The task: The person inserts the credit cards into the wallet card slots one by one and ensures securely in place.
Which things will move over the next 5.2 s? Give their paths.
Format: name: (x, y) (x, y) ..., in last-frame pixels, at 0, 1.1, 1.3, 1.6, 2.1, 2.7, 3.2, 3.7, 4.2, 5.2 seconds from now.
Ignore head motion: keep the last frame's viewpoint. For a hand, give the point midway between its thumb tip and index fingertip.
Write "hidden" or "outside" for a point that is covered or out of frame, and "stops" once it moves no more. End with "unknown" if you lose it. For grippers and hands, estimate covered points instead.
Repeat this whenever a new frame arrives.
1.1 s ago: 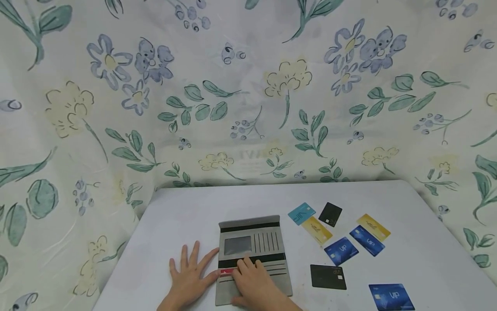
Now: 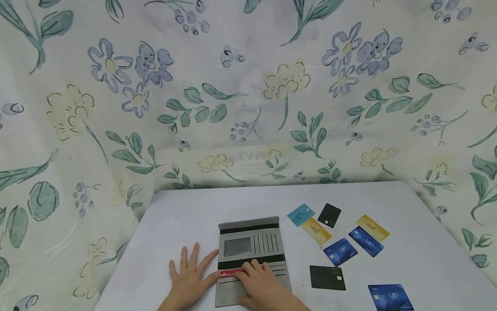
gold VIP card: (316, 231) (316, 231) (316, 231) (316, 231) (316, 231) (316, 231) (314, 227) (318, 230) (319, 231) (300, 238)
right hand: (225, 287) (259, 269) (267, 261) (275, 255) (292, 239) (307, 232) (309, 232) (313, 229) (311, 225) (292, 230)

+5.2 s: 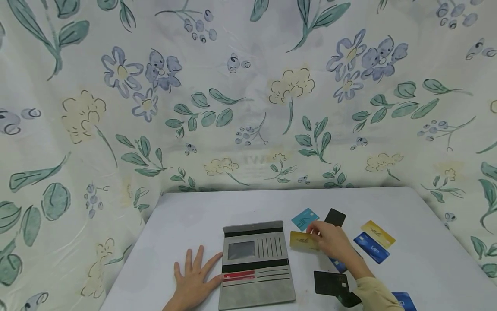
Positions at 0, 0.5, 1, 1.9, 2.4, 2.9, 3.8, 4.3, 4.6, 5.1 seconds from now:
gold VIP card: (304, 241) (294, 245) (284, 251) (275, 259) (271, 263) (269, 265) (268, 267) stops
right hand: (297, 233) (286, 236) (276, 242) (267, 251) (262, 254) (260, 258) (257, 271) (257, 275) stops

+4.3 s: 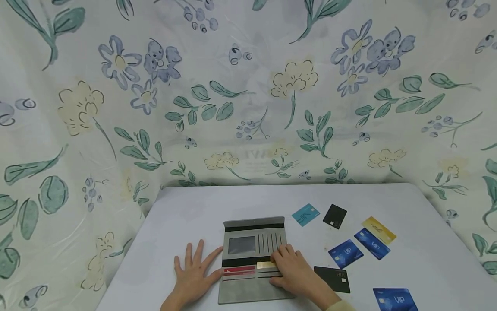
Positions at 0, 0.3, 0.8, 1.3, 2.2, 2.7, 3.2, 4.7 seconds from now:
right hand: (257, 270) (258, 271) (256, 270) (258, 271) (281, 261) (314, 246) (342, 232) (369, 230)

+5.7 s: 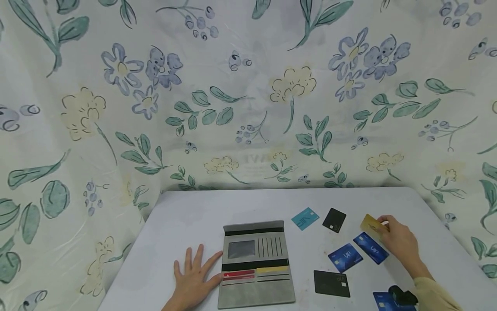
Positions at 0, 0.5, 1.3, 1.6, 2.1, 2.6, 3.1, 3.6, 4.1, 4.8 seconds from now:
gold VIP card: (374, 227) (347, 229) (304, 241) (291, 250) (276, 261) (271, 266) (268, 267) (268, 268) (268, 270) (266, 274)
right hand: (364, 224) (337, 224) (292, 235) (279, 242) (265, 252) (260, 257) (257, 259) (258, 264) (255, 275) (256, 281)

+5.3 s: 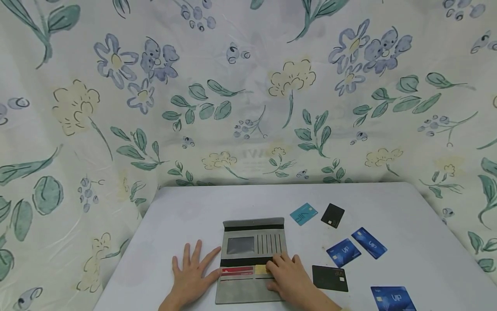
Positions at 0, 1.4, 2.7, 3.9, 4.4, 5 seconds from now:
black credit card: (330, 278) (330, 278) (334, 274) (271, 267) (266, 267) (265, 268)
right hand: (254, 278) (298, 271) (319, 266) (258, 257) (255, 259) (254, 263)

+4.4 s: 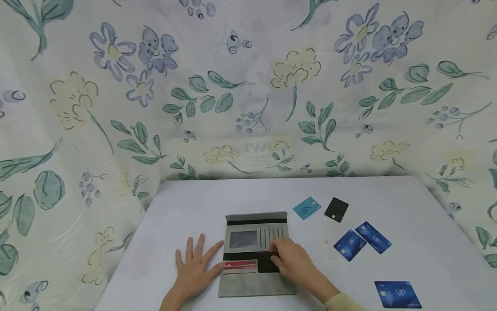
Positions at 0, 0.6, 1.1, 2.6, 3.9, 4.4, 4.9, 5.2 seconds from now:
right hand: (258, 254) (256, 258) (256, 263) (255, 274) (320, 281) unknown

